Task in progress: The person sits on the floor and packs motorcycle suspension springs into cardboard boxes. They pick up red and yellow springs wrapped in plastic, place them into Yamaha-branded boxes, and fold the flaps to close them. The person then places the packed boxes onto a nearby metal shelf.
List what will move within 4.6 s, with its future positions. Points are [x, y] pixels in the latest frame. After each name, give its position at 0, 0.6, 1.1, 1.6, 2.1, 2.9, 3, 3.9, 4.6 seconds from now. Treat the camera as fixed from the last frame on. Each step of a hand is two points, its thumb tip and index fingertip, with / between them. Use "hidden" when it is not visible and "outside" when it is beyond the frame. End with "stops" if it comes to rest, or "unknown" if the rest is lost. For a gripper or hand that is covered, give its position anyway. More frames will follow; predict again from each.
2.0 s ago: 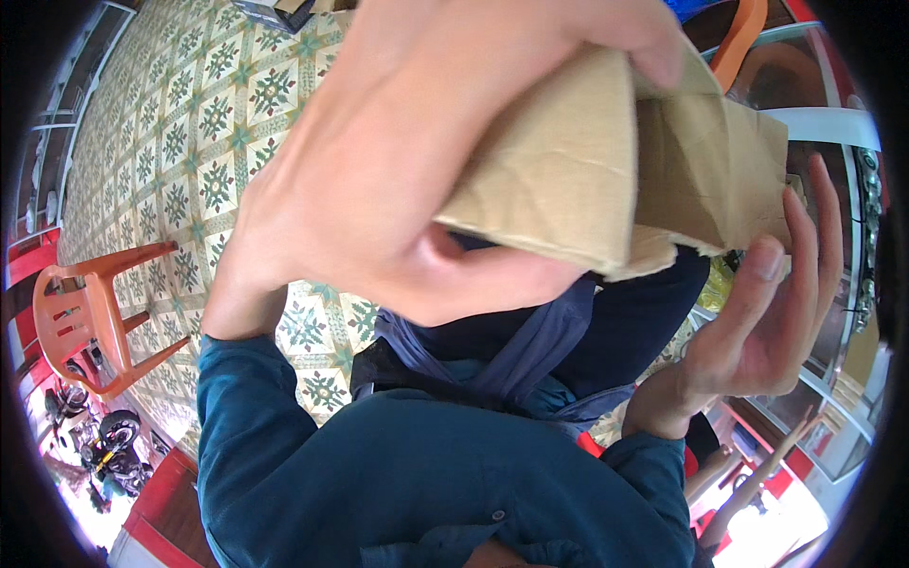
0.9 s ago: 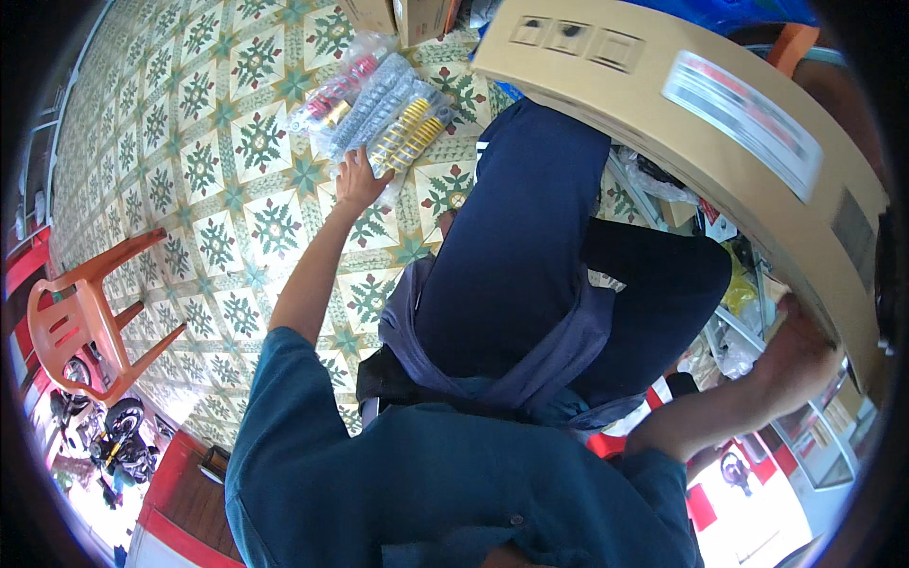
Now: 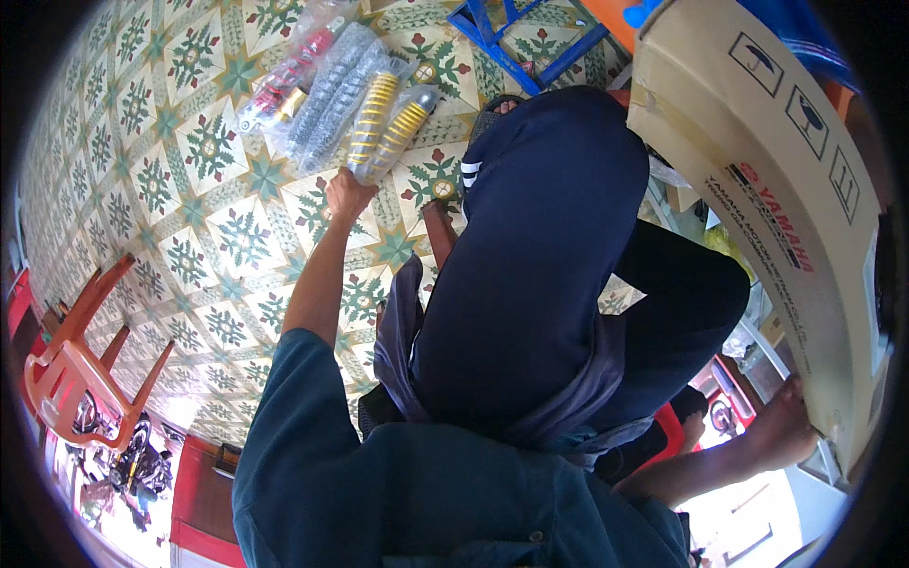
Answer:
long Yamaha cardboard box: [781, 213] [772, 254] [769, 252] [759, 273] [738, 374] [644, 434] [645, 431] hidden [652, 508]
yellow suspension spring in plastic bag: [369, 119] [376, 107] [370, 119] [360, 165] [217, 192] hidden hidden hidden [791, 127]
yellow suspension spring in plastic bag: [401, 132] [412, 128] [397, 126] [392, 166] [311, 314] hidden hidden [789, 542] [754, 511]
left hand: [373, 189]/[347, 173] [401, 167]/[356, 126] [399, 153]/[355, 132] [387, 185]/[382, 185] [277, 307]/[271, 223] unknown
right hand: [819, 411]/[824, 383] [805, 423]/[808, 403] [806, 421]/[808, 401] [811, 433]/[808, 417] [780, 441]/[764, 435] [719, 491]/[721, 464] [716, 490]/[719, 461] unknown

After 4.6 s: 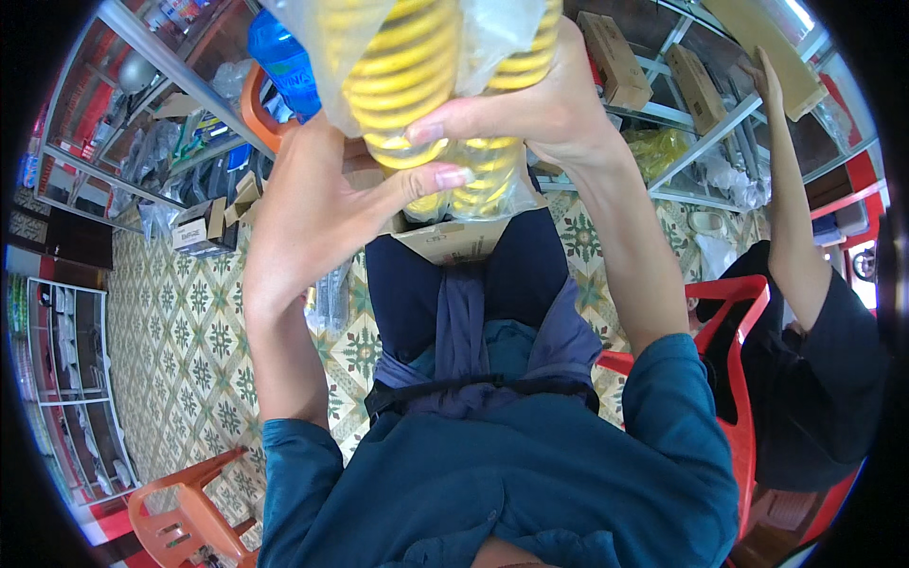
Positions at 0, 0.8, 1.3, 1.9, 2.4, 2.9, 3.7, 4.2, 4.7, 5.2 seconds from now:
long Yamaha cardboard box: [452, 239] [462, 239] [455, 204] [454, 224] [282, 230] [290, 302] [321, 277] hidden hidden hidden
yellow suspension spring in plastic bag: [398, 85] [409, 168] [457, 224] [457, 224] [457, 224] [457, 224] [474, 246] [453, 198] [436, 205] [428, 195]
yellow suspension spring in plastic bag: [500, 106] [495, 131] hidden hidden hidden [467, 274] stops
left hand: [458, 172]/[428, 107] [440, 220]/[406, 153] [455, 251]/[423, 188] [460, 270]/[453, 240] [240, 225]/[245, 211] [273, 303]/[286, 296] [320, 301]/[324, 308] [370, 198]/[371, 148] [430, 224]/[428, 201] [415, 219]/[408, 195]
right hand: [423, 132]/[409, 36] [446, 217]/[434, 135] [475, 221]/[463, 191] [468, 270]/[476, 207] [470, 178]/[474, 168] [458, 243]/[478, 234] [459, 241]/[480, 233] [436, 202]/[453, 201] [516, 187]/[514, 174] [515, 116]/[527, 129]

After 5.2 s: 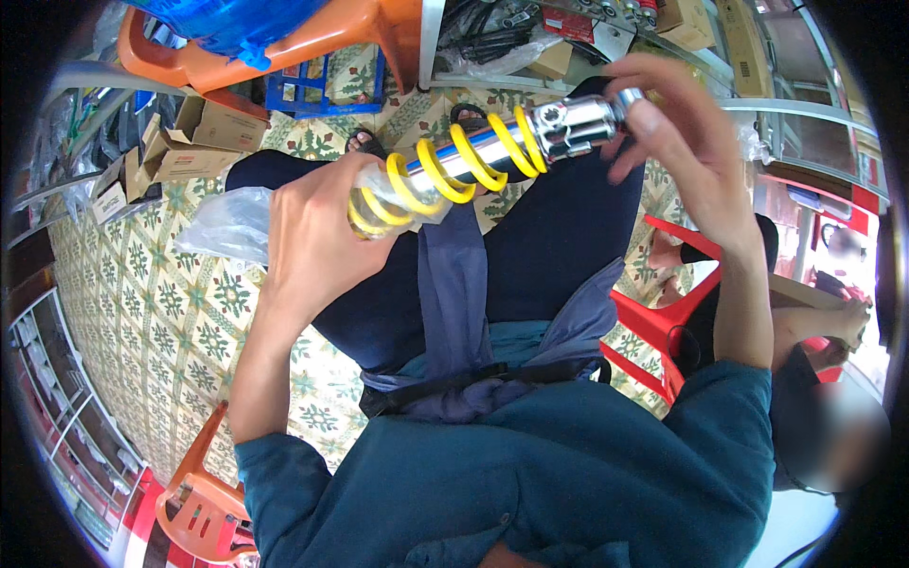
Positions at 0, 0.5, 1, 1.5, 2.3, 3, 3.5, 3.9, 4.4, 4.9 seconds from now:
yellow suspension spring in plastic bag: [419, 182] [423, 248] [413, 237] [421, 257] [414, 278] [392, 324] [269, 386] [283, 355] [290, 336] [292, 311]
yellow suspension spring in plastic bag: [443, 208] [443, 208] [443, 208] [443, 208] [443, 208] [443, 208] [443, 208] [443, 208] [458, 234] [419, 168]
left hand: [394, 205]/[380, 170] [441, 268]/[429, 198] [357, 281]/[368, 256] [401, 275]/[404, 261] [427, 300]/[411, 248] [419, 306]/[367, 245] [178, 430]/[151, 367] [197, 370]/[190, 348] [234, 370]/[241, 349] [225, 335]/[236, 321]
right hand: [621, 94]/[613, 101] [493, 176]/[480, 203] [483, 166]/[473, 201] [479, 180]/[469, 215] [506, 206]/[489, 227] [435, 396]/[383, 283] [444, 166]/[462, 157] [450, 227]/[467, 210] [465, 250]/[481, 239] [430, 176]/[443, 178]

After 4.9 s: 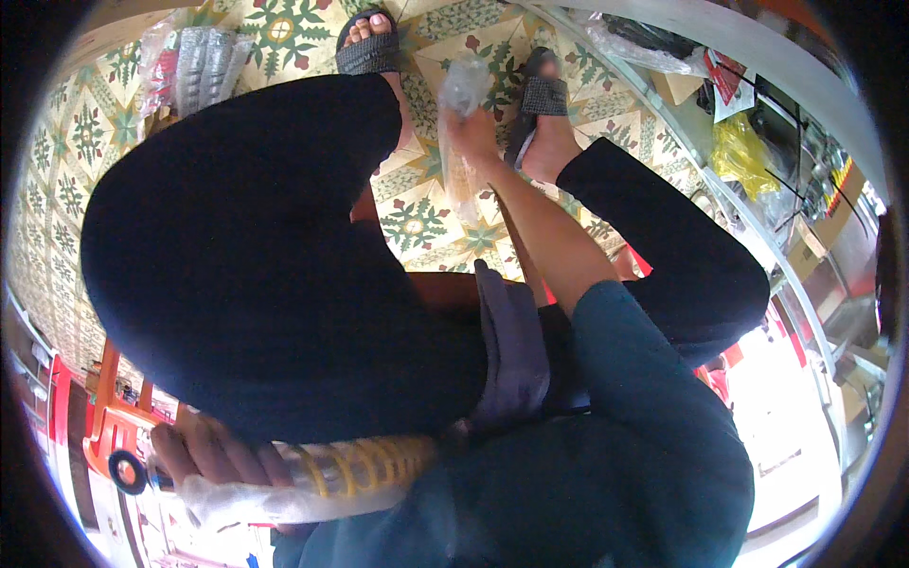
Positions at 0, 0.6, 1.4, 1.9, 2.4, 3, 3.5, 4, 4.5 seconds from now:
yellow suspension spring in plastic bag: [298, 476] [333, 518] [498, 552] [505, 544] [499, 543] [496, 565] outside outside outside
yellow suspension spring in plastic bag: [463, 139] [668, 535] outside outside outside outside outside outside outside
left hand: [206, 497]/[203, 464] [282, 532]/[234, 498] [539, 556]/[574, 548] [555, 542]/[585, 538] [540, 535]/[578, 536] outside outside outside outside
right hand: [448, 108]/[460, 113] [719, 305]/[723, 227] [573, 567]/[591, 564] outside outside [511, 560]/[547, 558] outside outside outside

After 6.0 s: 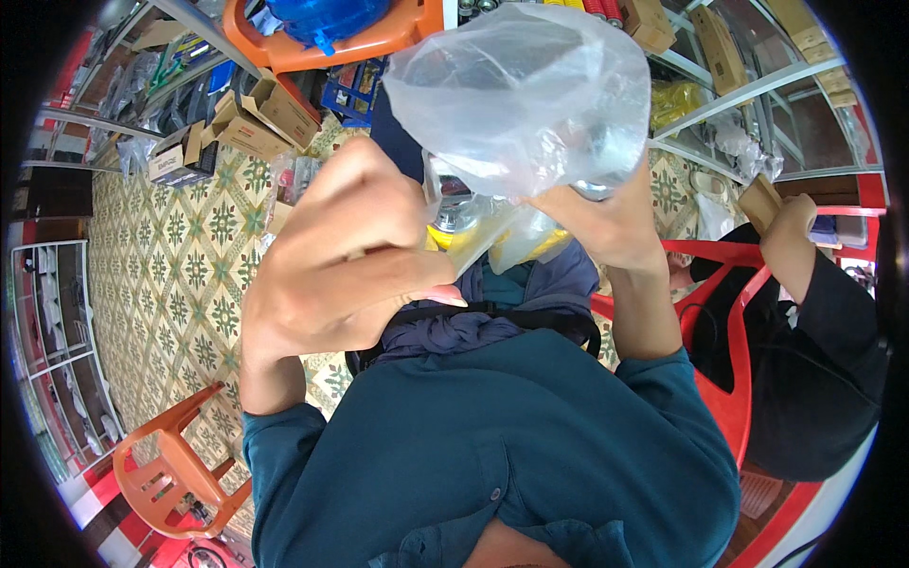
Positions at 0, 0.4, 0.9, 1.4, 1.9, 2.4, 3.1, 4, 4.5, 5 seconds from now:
long Yamaha cardboard box: [280, 217] [280, 217] [280, 217] [280, 217] [280, 217] [280, 217] [320, 234] [391, 171] [448, 213] [443, 207]
yellow suspension spring in plastic bag: [457, 220] [459, 213] [396, 156] [398, 171] [390, 177] [448, 189] [507, 138] [651, 195] [568, 184] [567, 170]
yellow suspension spring in plastic bag: [561, 206] [571, 209] [529, 148] [440, 159] [428, 160] [468, 189] [525, 138] [570, 180] [596, 208] [590, 185]
left hand: [439, 314]/[445, 277] [475, 287]/[460, 144] [392, 79]/[408, 67] [399, 85]/[417, 83] [406, 116]/[409, 100] [435, 99]/[415, 89] [369, 230]/[340, 267] [353, 254]/[359, 143] [390, 232]/[375, 182] [350, 248]/[348, 232]
right hand: [515, 181]/[518, 140] [537, 190]/[539, 140] [490, 58]/[475, 45] [380, 51]/[376, 63] [381, 111]/[387, 89] [459, 170]/[447, 138] [510, 123]/[503, 115] [693, 202]/[656, 141] [606, 164]/[565, 140] [599, 144]/[561, 125]

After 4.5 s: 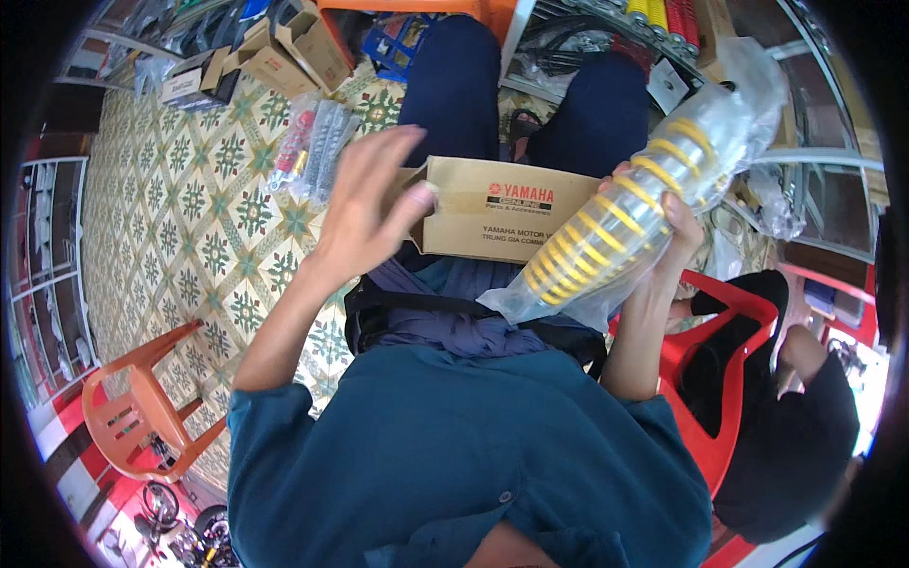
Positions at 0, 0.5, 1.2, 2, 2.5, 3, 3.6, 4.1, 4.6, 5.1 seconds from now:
long Yamaha cardboard box: [518, 210] [511, 196] [528, 212] [522, 224] [524, 227] [525, 234] [472, 220] [401, 215] [418, 218] [468, 221]
yellow suspension spring in plastic bag: [632, 206] [630, 189] [628, 234] [616, 246] [615, 247] [605, 237] [610, 219] [697, 210] [667, 204] [668, 190]
yellow suspension spring in plastic bag: [653, 239] [651, 212] [648, 256] [638, 266] [636, 270] [630, 265] [653, 245] [708, 258] [679, 252] [673, 234]
left hand: [430, 206]/[427, 147] [375, 212]/[374, 192] [418, 221]/[427, 187] [434, 207]/[433, 166] [464, 252]/[437, 197] [420, 192]/[403, 154] [447, 206]/[432, 172] [279, 214]/[285, 185] [291, 212]/[309, 186] [303, 209]/[314, 179]
right hand: [679, 200]/[638, 158] [674, 176]/[634, 141] [676, 221]/[632, 174] [657, 237]/[617, 195] [652, 230]/[617, 193] [644, 231]/[610, 193] [628, 229]/[612, 182] [767, 230]/[760, 192] [736, 218]/[729, 196] [697, 195]/[682, 178]

